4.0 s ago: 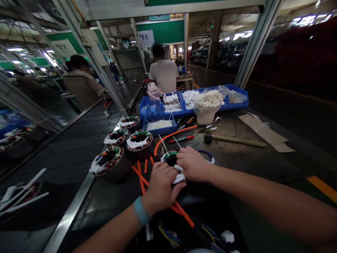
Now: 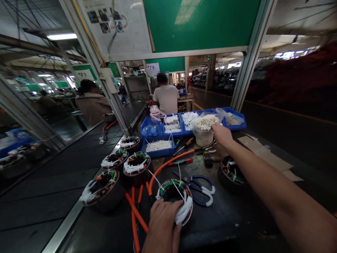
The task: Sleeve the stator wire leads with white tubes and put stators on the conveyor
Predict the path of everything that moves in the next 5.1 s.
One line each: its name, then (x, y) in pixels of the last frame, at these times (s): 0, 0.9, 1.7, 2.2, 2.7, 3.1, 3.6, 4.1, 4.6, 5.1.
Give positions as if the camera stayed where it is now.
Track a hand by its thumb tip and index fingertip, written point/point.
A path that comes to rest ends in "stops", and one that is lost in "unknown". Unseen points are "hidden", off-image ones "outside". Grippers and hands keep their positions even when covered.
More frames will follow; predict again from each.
stator with white sleeves and orange cable: (174, 200) (176, 204) (178, 206) (178, 206) (179, 205) (178, 206) (178, 205) (177, 205) (175, 208) (176, 204)
white cable tie: hidden hidden (206, 252) outside outside (197, 240) (191, 222) (186, 215) stops
left hand: (175, 223)/(182, 205) (180, 226)/(187, 207) (180, 223)/(184, 204) (181, 224)/(181, 196) (181, 223)/(182, 197) (181, 222)/(178, 192) (182, 223)/(190, 212) stops
right hand: (215, 130)/(213, 130) (217, 127)/(215, 126) outside outside outside outside (193, 232)/(197, 224) (188, 224)/(195, 217) (184, 226)/(192, 217) (189, 228)/(195, 219)

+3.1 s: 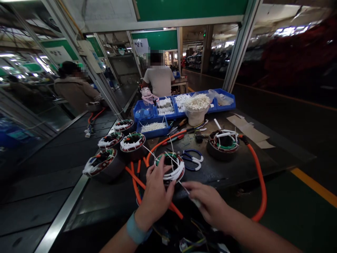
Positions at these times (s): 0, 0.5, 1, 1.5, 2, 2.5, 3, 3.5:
white cable tie: (184, 188) (180, 178) (176, 174) (176, 175) (177, 174) (178, 176) stops
left hand: (172, 179)/(169, 158) (173, 179)/(179, 172) stops
right hand: (197, 202)/(188, 202) (182, 184)/(185, 179) (177, 180)/(183, 175) (175, 181)/(181, 176) (178, 181)/(183, 177) (177, 185)/(183, 178) (180, 184)/(183, 179) (180, 185)/(184, 181)

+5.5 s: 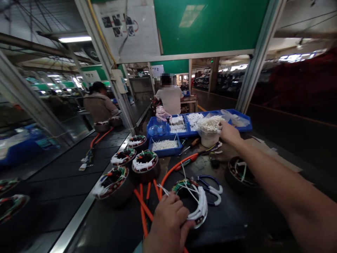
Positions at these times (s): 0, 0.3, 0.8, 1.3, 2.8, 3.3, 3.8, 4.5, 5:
white cable tie: hidden hidden (219, 121) hidden (206, 229) (198, 209) (191, 192) hidden hidden
left hand: (191, 220)/(187, 225) (194, 224)/(187, 226) (192, 226)/(196, 210) (191, 224)/(196, 202) (194, 220)/(204, 215) (192, 220)/(203, 213) (193, 220)/(196, 219) (197, 235)/(191, 223) (187, 234)/(189, 214)
right hand: (220, 132)/(218, 128) (223, 131)/(219, 128) (226, 127)/(225, 123) unknown

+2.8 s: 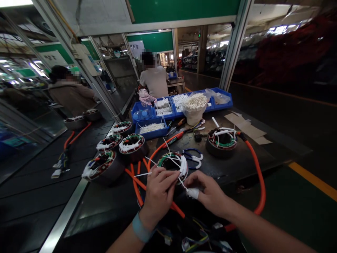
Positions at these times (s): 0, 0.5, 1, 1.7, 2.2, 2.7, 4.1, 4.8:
stator with white sleeves and orange cable: (172, 169) (171, 169) (170, 167) (170, 172) (169, 174) stops
blue-handled scissors: (191, 157) (191, 157) (191, 157) (191, 157) (191, 162) (219, 186) (190, 164) (185, 165)
white cable tie: (183, 184) (177, 172) (171, 161) hidden hidden hidden hidden hidden
left hand: (174, 180)/(181, 175) (172, 180)/(181, 174) (174, 181)/(176, 180) (177, 190)/(172, 183) (169, 191)/(170, 177) (173, 174)/(170, 177) (155, 150)/(158, 143) (153, 149)/(158, 150)
right hand: (188, 192)/(187, 187) (181, 181)/(181, 182) (174, 174)/(177, 173) (172, 167)/(174, 170) (197, 165)/(189, 151) (220, 184)/(204, 177) (190, 160)/(183, 156) (185, 164)/(180, 160)

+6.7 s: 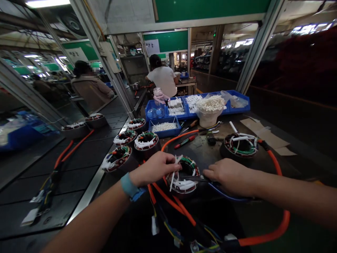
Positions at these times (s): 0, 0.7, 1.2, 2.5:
blue-handled scissors: (211, 183) (206, 162) (215, 162) (215, 162)
red and green marker pen: (185, 142) (185, 142) (185, 142) (198, 163)
red marker cap: (177, 146) (177, 146) (177, 146) (168, 211)
bunch of white cable tie offcuts: (173, 173) (156, 123) hidden hidden
left hand: (183, 167)/(179, 174) (158, 120)/(157, 122) (174, 166)/(176, 156) (169, 214)/(171, 224)
right hand: (217, 180)/(209, 179) (216, 167)/(207, 163) (195, 150)/(191, 148) (193, 163)/(189, 162)

